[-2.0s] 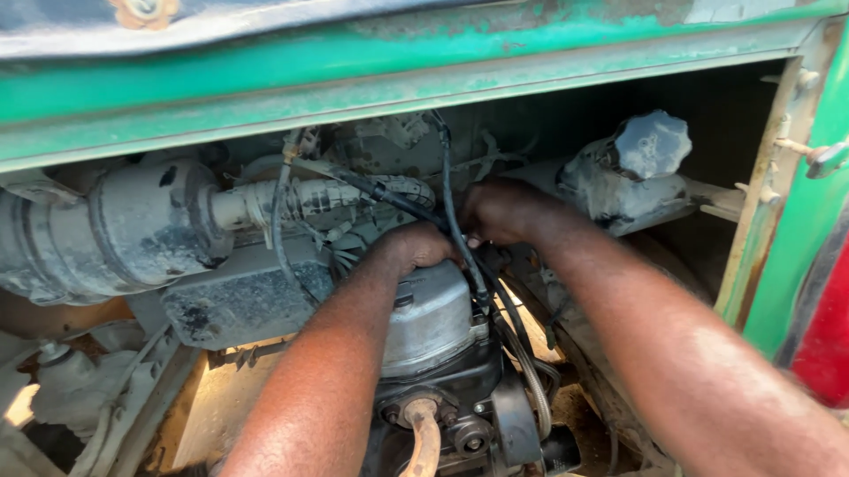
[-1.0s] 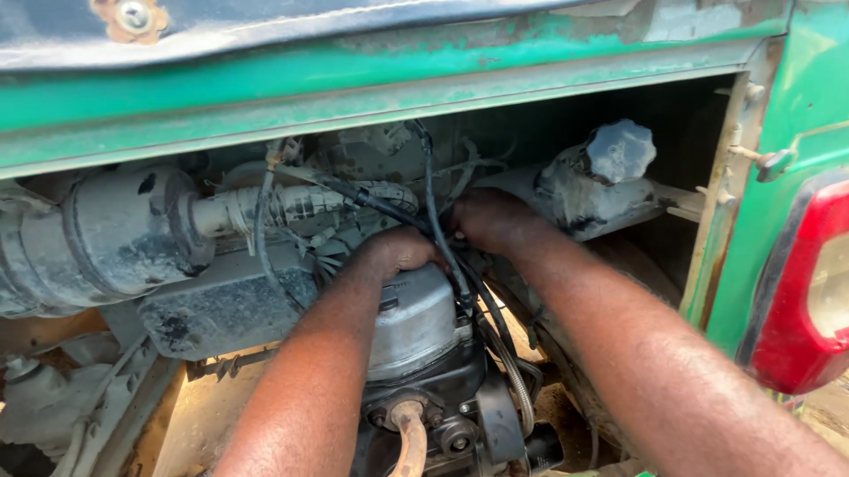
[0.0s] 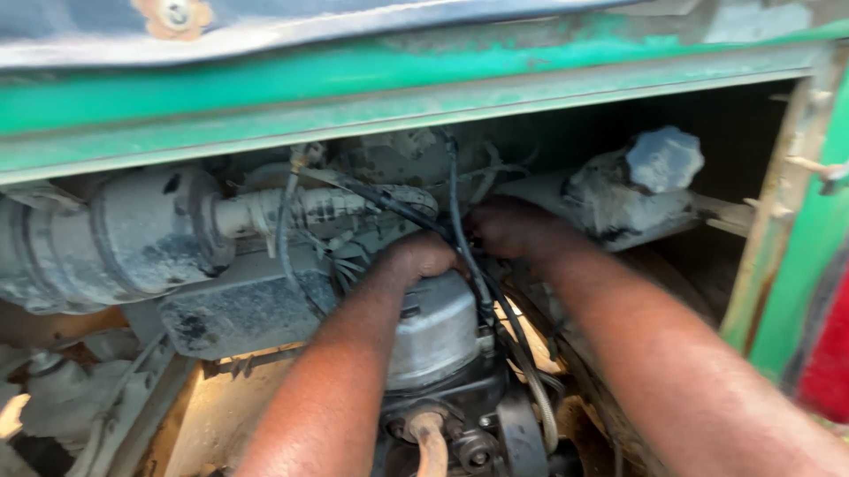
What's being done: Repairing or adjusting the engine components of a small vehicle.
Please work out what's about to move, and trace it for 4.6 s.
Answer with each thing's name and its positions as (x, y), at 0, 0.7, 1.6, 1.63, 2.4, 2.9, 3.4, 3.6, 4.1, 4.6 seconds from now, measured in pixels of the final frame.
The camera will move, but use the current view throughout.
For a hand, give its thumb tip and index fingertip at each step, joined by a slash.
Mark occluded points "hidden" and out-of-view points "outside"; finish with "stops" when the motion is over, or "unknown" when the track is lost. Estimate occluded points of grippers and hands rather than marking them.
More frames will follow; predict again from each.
ratchet wrench with socket extension: hidden hidden hidden hidden (461, 277) (340, 313) (349, 300) (361, 303) hidden hidden
left hand: (470, 274)/(471, 259) (481, 262)/(484, 259) (476, 275)/(472, 256) (475, 275)/(472, 256) (371, 304)/(381, 277) (347, 325)/(340, 319) (351, 327)/(343, 323) (351, 324)/(346, 318) (352, 323)/(348, 318) (351, 319)/(348, 325)
right hand: (480, 239)/(468, 238) (470, 244)/(465, 223) (470, 257)/(483, 251) (472, 257)/(484, 252) (474, 293)/(475, 254) (323, 328)/(324, 299) (356, 322)/(359, 273) (357, 338)/(365, 283) (346, 371)/(349, 323) (314, 366)/(329, 335)

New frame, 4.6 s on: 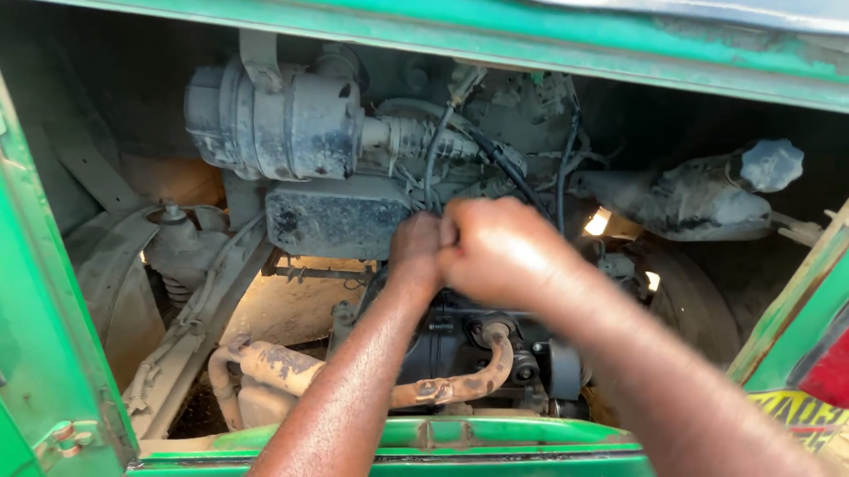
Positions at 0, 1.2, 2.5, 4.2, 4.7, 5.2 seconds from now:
right hand: (462, 248)/(467, 234) (462, 269)/(468, 251) (518, 270)/(518, 264) unknown

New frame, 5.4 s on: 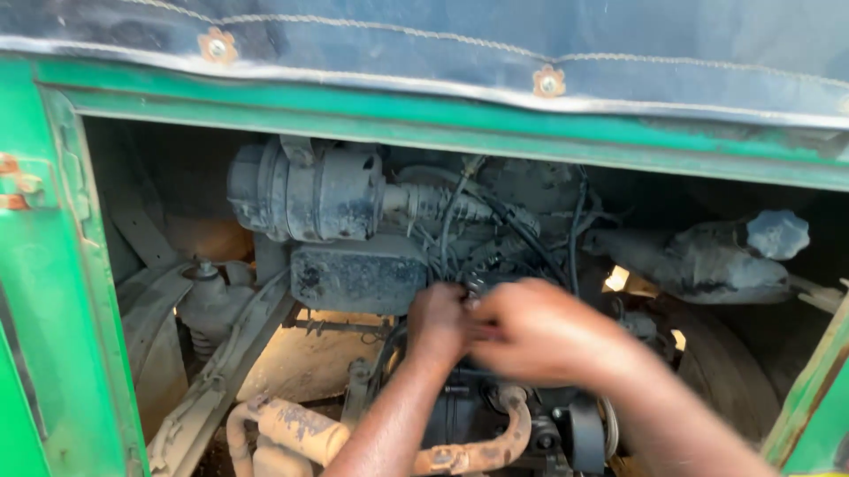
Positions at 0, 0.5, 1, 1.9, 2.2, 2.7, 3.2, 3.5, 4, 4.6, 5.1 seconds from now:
ratchet wrench with socket extension: (475, 294) hidden hidden (497, 301) (504, 293) (502, 295) (502, 296) hidden hidden hidden hidden
left hand: (466, 296)/(462, 304) (482, 302)/(474, 310) (479, 299)/(481, 310) (482, 304)/(476, 311) (478, 307)/(468, 307) (483, 314)/(472, 306) (467, 293)/(467, 304) (484, 306)/(473, 284) (471, 309)/(462, 293) (480, 309)/(472, 291) (483, 304)/(471, 298)
right hand: (483, 351)/(489, 345) (433, 351)/(440, 341) (455, 346)/(480, 337) (515, 338)/(516, 327) (521, 331)/(531, 317) (534, 344)/(528, 330) (540, 346)/(517, 328) (412, 319)/(422, 312) (407, 313)/(435, 292) (410, 308)/(448, 303) (455, 321)/(459, 304)

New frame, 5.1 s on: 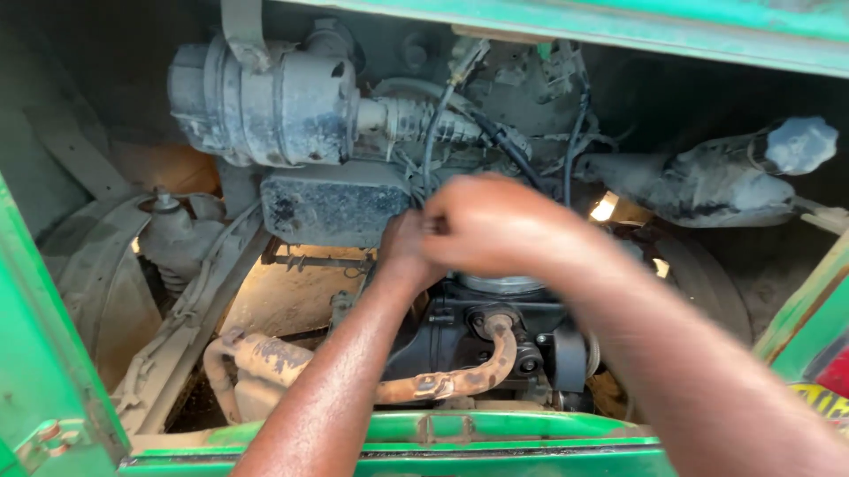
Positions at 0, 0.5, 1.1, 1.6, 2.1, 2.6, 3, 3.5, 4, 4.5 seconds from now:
ratchet wrench with socket extension: hidden hidden (487, 223) (481, 226) (479, 218) (444, 227) (462, 227) (485, 226) hidden hidden
left hand: (467, 237)/(454, 230) (459, 231)/(459, 226) (457, 243)/(450, 241) (458, 248)/(447, 246) (459, 244)/(451, 238) (458, 242)/(450, 232) (447, 245)/(443, 245) (460, 239)/(452, 232) (461, 230)/(454, 223) (418, 212)/(428, 212)
right hand: (439, 252)/(442, 234) (420, 262)/(427, 239) (524, 262)/(500, 238) (509, 255)/(507, 235) (512, 253)/(491, 224) (466, 252)/(458, 219) (364, 251)/(382, 242) (524, 253)/(493, 214) (410, 249)/(414, 234) (390, 250)/(408, 240)

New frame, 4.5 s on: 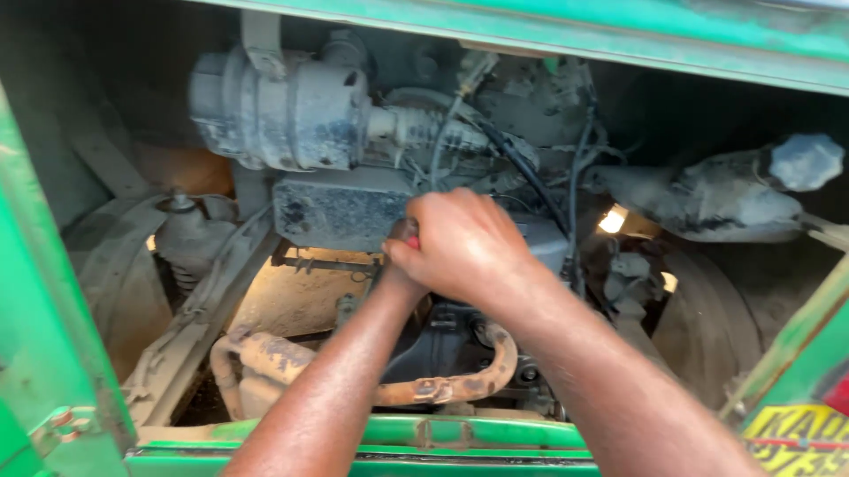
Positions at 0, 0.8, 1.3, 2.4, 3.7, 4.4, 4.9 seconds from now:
left hand: (437, 217)/(446, 218) (472, 249)/(464, 240) (471, 247)/(464, 236) (478, 236)/(465, 234) (405, 250)/(397, 247) (461, 236)/(455, 241) (417, 238)/(432, 232)
right hand: (411, 253)/(427, 244) (524, 269)/(522, 260) (516, 272)/(521, 259) (516, 254)/(513, 249) (380, 257)/(399, 254) (450, 251)/(468, 238) (410, 257)/(424, 249)

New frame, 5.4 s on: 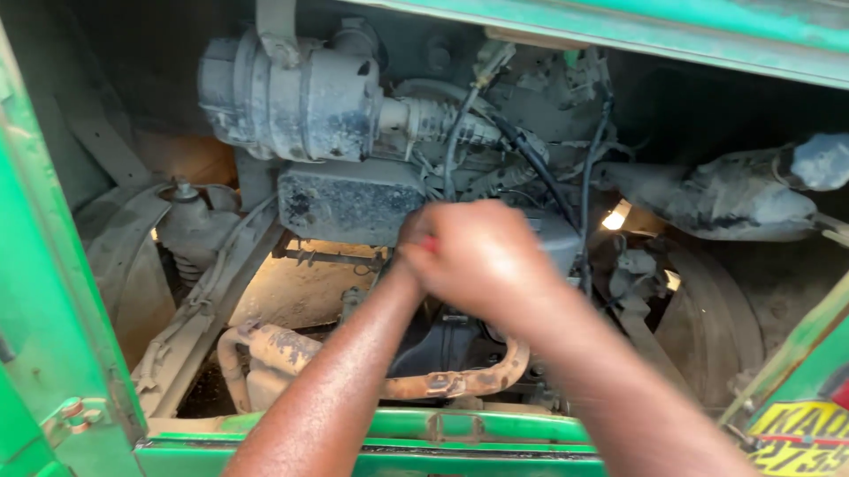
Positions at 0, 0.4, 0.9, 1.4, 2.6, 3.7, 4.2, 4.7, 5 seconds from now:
left hand: (447, 218)/(452, 223) (463, 246)/(455, 242) (458, 244)/(449, 236) (462, 245)/(453, 234) (461, 240)/(451, 235) (460, 243)/(450, 235) (454, 243)/(444, 241) (452, 244)/(444, 236) (463, 249)/(454, 242)
right hand: (428, 257)/(445, 246) (493, 253)/(499, 232) (513, 253)/(512, 238) (533, 252)/(539, 227) (514, 246)/(516, 220) (539, 241)/(528, 218) (513, 242)/(504, 218) (424, 253)/(433, 257) (534, 251)/(530, 231)

